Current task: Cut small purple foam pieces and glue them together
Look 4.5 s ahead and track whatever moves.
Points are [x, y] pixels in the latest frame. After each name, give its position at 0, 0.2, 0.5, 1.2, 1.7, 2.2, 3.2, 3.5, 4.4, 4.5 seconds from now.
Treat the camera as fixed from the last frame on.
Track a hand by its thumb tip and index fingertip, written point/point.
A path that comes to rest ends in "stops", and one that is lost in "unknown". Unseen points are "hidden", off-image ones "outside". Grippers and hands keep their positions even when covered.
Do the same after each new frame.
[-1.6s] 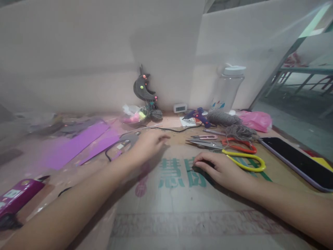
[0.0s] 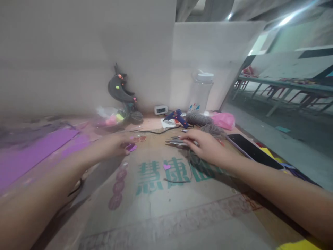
translucent purple pen: [191, 133] [191, 133] [189, 135] [177, 163] [180, 156] [191, 164] [184, 167] [183, 166] [172, 160] [172, 161]
short gray yarn strand: [178, 181] [178, 181] [178, 181] [174, 181] [169, 166] stops
small purple foam piece: [166, 167] [166, 167] [166, 167] [164, 167] [163, 159] stops
small purple foam piece: [132, 148] [132, 150] [133, 148] [132, 148] [148, 162] [173, 182] stops
left hand: [128, 150]/[134, 149] [130, 151]/[131, 150] [131, 151]/[133, 149] [131, 148]/[133, 149] [150, 159]/[150, 161] [166, 178]/[167, 180] [167, 188]/[171, 193] [168, 189]/[171, 193] [171, 183]/[171, 183] [171, 182]/[171, 183]
right hand: [185, 141]/[180, 142] [196, 134]/[193, 133] [195, 134]/[195, 135] [183, 160]/[172, 158] [179, 154]/[171, 147] [177, 163]/[188, 171] [171, 170]/[183, 172] [172, 167]/[184, 170] [195, 128]/[205, 146] [196, 128]/[206, 146]

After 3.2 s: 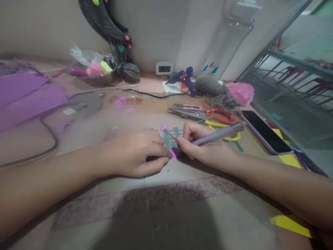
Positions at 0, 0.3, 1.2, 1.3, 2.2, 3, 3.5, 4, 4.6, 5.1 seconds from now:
translucent purple pen: [211, 138] [213, 136] [200, 125] [201, 125] [202, 126] [207, 128] [214, 136] [209, 138] [208, 138] [208, 136]
left hand: [166, 159]/[170, 164] [167, 160]/[170, 164] [173, 154]/[172, 154] [173, 154]/[171, 154] [174, 152]/[171, 154] [174, 150]/[170, 151] [159, 153]/[171, 158] stops
right hand: [174, 140]/[189, 144] [176, 137]/[191, 142] [229, 82]/[235, 113] [230, 83]/[235, 113] [229, 83]/[233, 116] [201, 114]/[193, 132] [174, 143]/[189, 144] [174, 144]/[187, 146] [172, 144]/[185, 146] [174, 147]/[188, 147]

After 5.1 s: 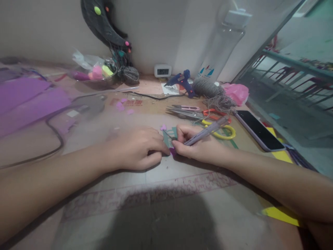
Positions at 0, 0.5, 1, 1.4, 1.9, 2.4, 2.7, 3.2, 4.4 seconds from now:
translucent purple pen: [203, 134] [203, 133] [203, 134] [207, 125] [209, 125] [207, 126] stops
small purple foam piece: [172, 151] [172, 151] [173, 152] [174, 151] [170, 152] [166, 152] stops
left hand: [159, 151]/[169, 156] [160, 151]/[169, 156] [159, 151]/[169, 156] [168, 153]/[176, 150] [170, 158]/[173, 159] [169, 157]/[170, 149] [168, 157]/[168, 148] [168, 156]/[162, 151] [166, 155]/[171, 154]
right hand: [172, 145]/[185, 145] [174, 142]/[186, 143] [172, 142]/[182, 143] [176, 128]/[186, 132] [177, 126]/[184, 131] [176, 127]/[183, 131] stops

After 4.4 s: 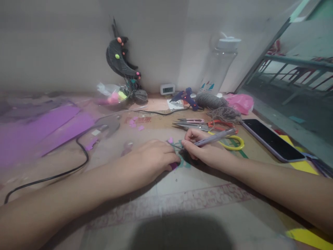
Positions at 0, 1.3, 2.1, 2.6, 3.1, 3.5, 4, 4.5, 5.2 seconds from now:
translucent purple pen: [210, 140] [210, 138] [209, 139] [210, 139] [210, 139] [210, 139] [214, 140] [211, 146] [208, 148]
small purple foam piece: [174, 165] [193, 177] [135, 127] hidden hidden hidden hidden hidden hidden
small purple foam piece: hidden hidden hidden hidden hidden [151, 131] [174, 166] [183, 165] [183, 164]
left hand: [175, 168]/[180, 167] [199, 183]/[196, 179] [137, 124]/[141, 126] [144, 127]/[146, 126] [144, 128]/[145, 129] [150, 133]/[154, 133] [164, 166]/[172, 169] [169, 172]/[178, 169] [168, 174]/[175, 173]
right hand: [180, 141]/[188, 145] [181, 141]/[187, 145] [180, 142]/[188, 146] [180, 141]/[188, 145] [180, 142]/[187, 146] [180, 142]/[187, 146] [183, 140]/[189, 144] [181, 148]/[193, 153] [180, 152]/[192, 155]

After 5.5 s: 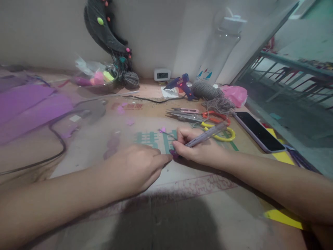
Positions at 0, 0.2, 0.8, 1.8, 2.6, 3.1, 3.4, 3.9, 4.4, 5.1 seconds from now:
translucent purple pen: [202, 138] [202, 136] [203, 136] [205, 130] [204, 131] [207, 130] [207, 131] [204, 137] [203, 139] [201, 140]
small purple foam piece: [175, 156] [174, 153] [175, 154] [145, 132] hidden hidden hidden hidden hidden hidden
small purple foam piece: hidden hidden hidden hidden [124, 104] [164, 155] [167, 155] [172, 156] stops
left hand: [159, 164]/[167, 163] [159, 165]/[167, 163] [159, 165]/[167, 162] [146, 149]/[145, 141] [122, 112]/[125, 114] [159, 156]/[162, 155] [162, 159]/[162, 156] [162, 162]/[165, 160] [161, 163]/[164, 162] [160, 163]/[162, 163]
right hand: [173, 146]/[185, 148] [175, 145]/[187, 147] [175, 142]/[186, 145] [175, 133]/[185, 139] [175, 134]/[184, 140] [176, 130]/[184, 137] [174, 132]/[181, 136] [174, 140]/[186, 145] [172, 143]/[184, 147] [171, 144]/[182, 148]

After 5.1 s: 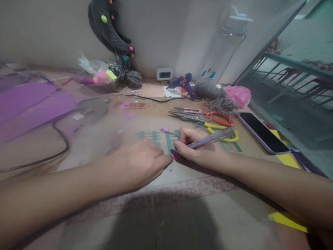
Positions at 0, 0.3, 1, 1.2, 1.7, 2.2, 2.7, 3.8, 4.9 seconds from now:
translucent purple pen: [206, 140] [205, 140] [206, 139] [206, 139] [207, 140] [206, 140] [206, 140] [203, 134] [205, 167]
left hand: [163, 163]/[165, 163] [165, 164]/[166, 162] [166, 164]/[167, 162] [165, 163]/[167, 162] [165, 163]/[165, 161] [166, 163]/[166, 161] [165, 164]/[166, 161] [169, 169]/[177, 159] [168, 169]/[173, 160]
right hand: [174, 144]/[185, 148] [175, 147]/[188, 149] [176, 143]/[187, 147] [176, 143]/[186, 147] [175, 143]/[186, 147] [175, 144]/[185, 147] [176, 144]/[187, 147] [188, 120]/[182, 120] [177, 151]/[175, 151]

